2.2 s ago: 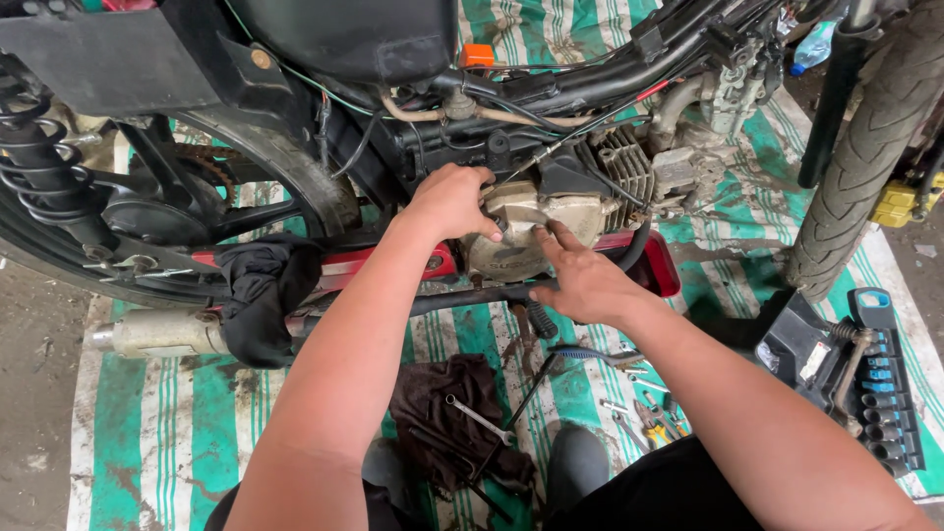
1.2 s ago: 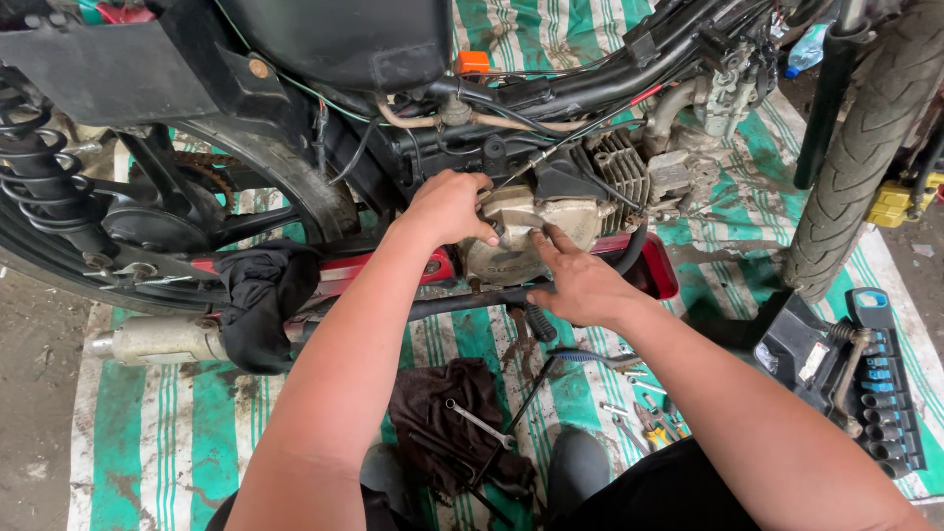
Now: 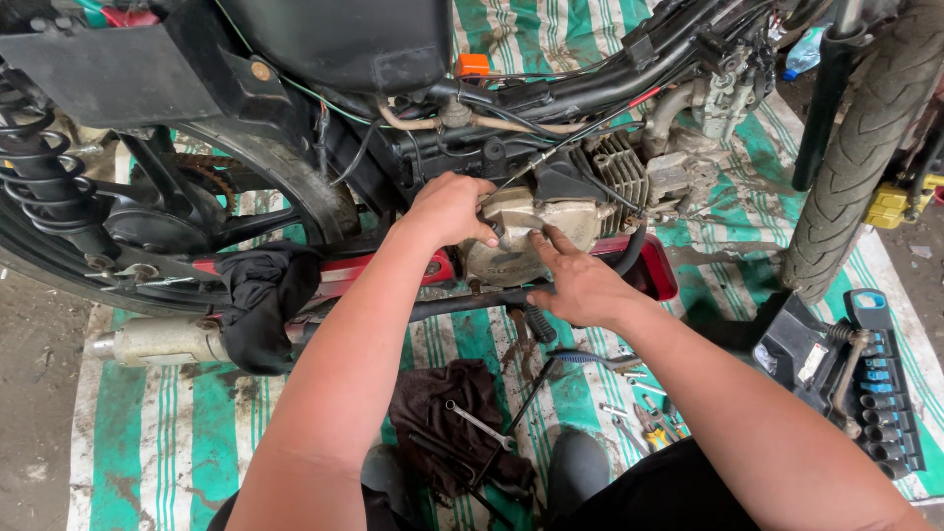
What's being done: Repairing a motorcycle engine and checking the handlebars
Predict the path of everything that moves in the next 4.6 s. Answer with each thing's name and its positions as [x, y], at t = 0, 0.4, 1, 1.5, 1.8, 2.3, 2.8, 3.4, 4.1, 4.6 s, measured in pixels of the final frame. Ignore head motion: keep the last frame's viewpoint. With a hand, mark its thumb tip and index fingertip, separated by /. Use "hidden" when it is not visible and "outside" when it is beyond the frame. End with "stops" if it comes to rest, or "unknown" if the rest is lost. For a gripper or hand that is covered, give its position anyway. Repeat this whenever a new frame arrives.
left hand: [492, 247]/[491, 195] [492, 247]/[490, 195] [491, 228]/[488, 196] [490, 227]/[485, 196] [490, 227]/[487, 196] [488, 228]/[485, 195] [487, 228]/[485, 197] [484, 199]/[489, 214] [498, 289]/[492, 275] [512, 303]/[504, 326]
right hand: [532, 298]/[535, 235] [531, 298]/[535, 235] [531, 298]/[535, 236] [526, 299]/[534, 235] [524, 299]/[534, 236] [522, 301]/[532, 236] [521, 301]/[532, 236] [503, 199]/[505, 204] [430, 390]/[438, 345] [442, 383]/[456, 355]

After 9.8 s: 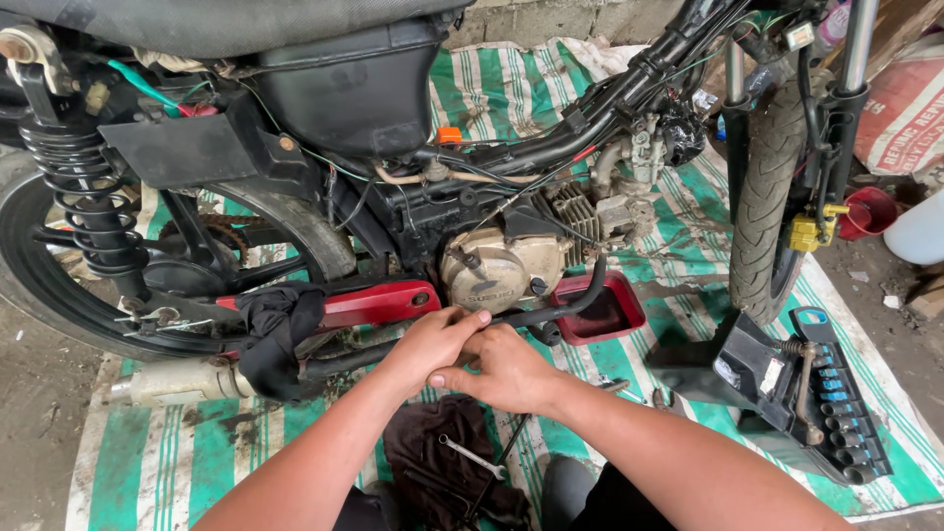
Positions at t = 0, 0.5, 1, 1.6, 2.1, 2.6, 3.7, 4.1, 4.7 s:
left hand: [490, 310]/[482, 330] [491, 310]/[482, 330] [491, 310]/[482, 330] [492, 310]/[483, 329] [488, 310]/[480, 332] [489, 313]/[480, 334] [489, 314]/[480, 334] [489, 313]/[482, 333] [467, 292]/[462, 279]
right hand: [433, 377]/[451, 367] [432, 378]/[451, 370] [433, 378]/[451, 369] [433, 376]/[450, 368] [432, 378]/[452, 367] [432, 377]/[451, 367] [431, 378]/[451, 370] [430, 379]/[449, 369] [497, 301]/[502, 271]

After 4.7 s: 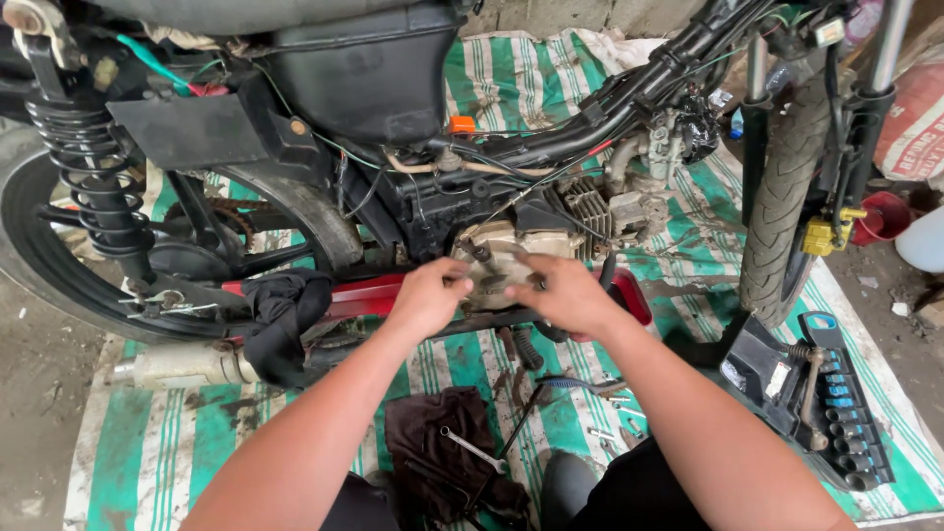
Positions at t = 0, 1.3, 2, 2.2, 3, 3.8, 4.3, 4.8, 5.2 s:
left hand: [476, 284]/[470, 270] [503, 266]/[492, 223] [505, 265]/[491, 225] [504, 238]/[493, 219] [484, 228]/[488, 225] [488, 228]/[486, 231] [573, 232]/[560, 225] [507, 69]/[462, 123] outside
right hand: [507, 294]/[512, 264] [518, 294]/[525, 260] [518, 298]/[526, 259] [517, 300]/[526, 259] [519, 301]/[525, 256] [519, 301]/[524, 260] [566, 286]/[575, 271] outside outside

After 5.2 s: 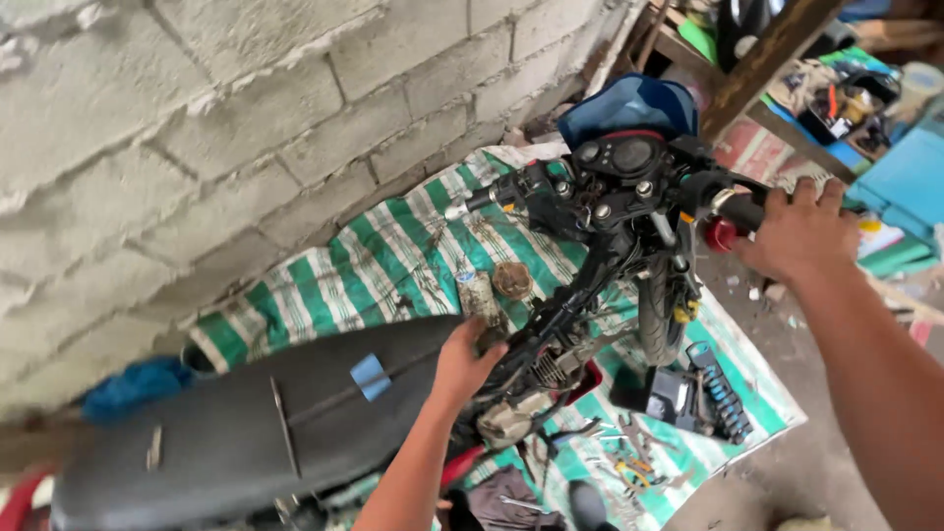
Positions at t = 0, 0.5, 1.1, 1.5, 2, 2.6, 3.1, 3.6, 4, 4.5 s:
black motorcycle handlebar with gauges: [619, 199] [619, 219] [622, 234] [623, 233] [624, 234] [619, 234] stops
black clutch lever: hidden [491, 183] [507, 178] stops
left hand: [503, 348]/[481, 318] [496, 221]/[480, 175] [498, 212]/[497, 190] [497, 210]/[491, 193] [497, 212]/[490, 195] [501, 218]/[497, 181] [499, 218]/[492, 184] [498, 217]/[489, 201] [499, 216]/[496, 175] [499, 218]/[492, 189]
right hand: [727, 241]/[774, 197] [720, 223]/[778, 216] [749, 248]/[786, 243] [751, 249]/[786, 248] [754, 249]/[785, 245] [738, 242]/[776, 236] [713, 225]/[758, 212] stops

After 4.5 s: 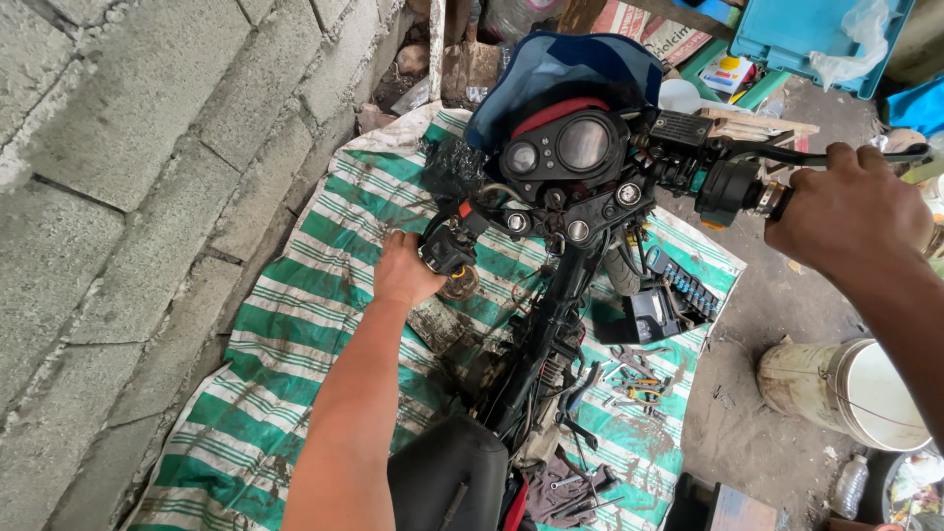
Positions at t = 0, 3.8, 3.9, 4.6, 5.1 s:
left hand: [447, 275]/[417, 239] [439, 280]/[424, 265] [439, 281]/[424, 266] [431, 274]/[418, 252] [434, 287]/[418, 267]

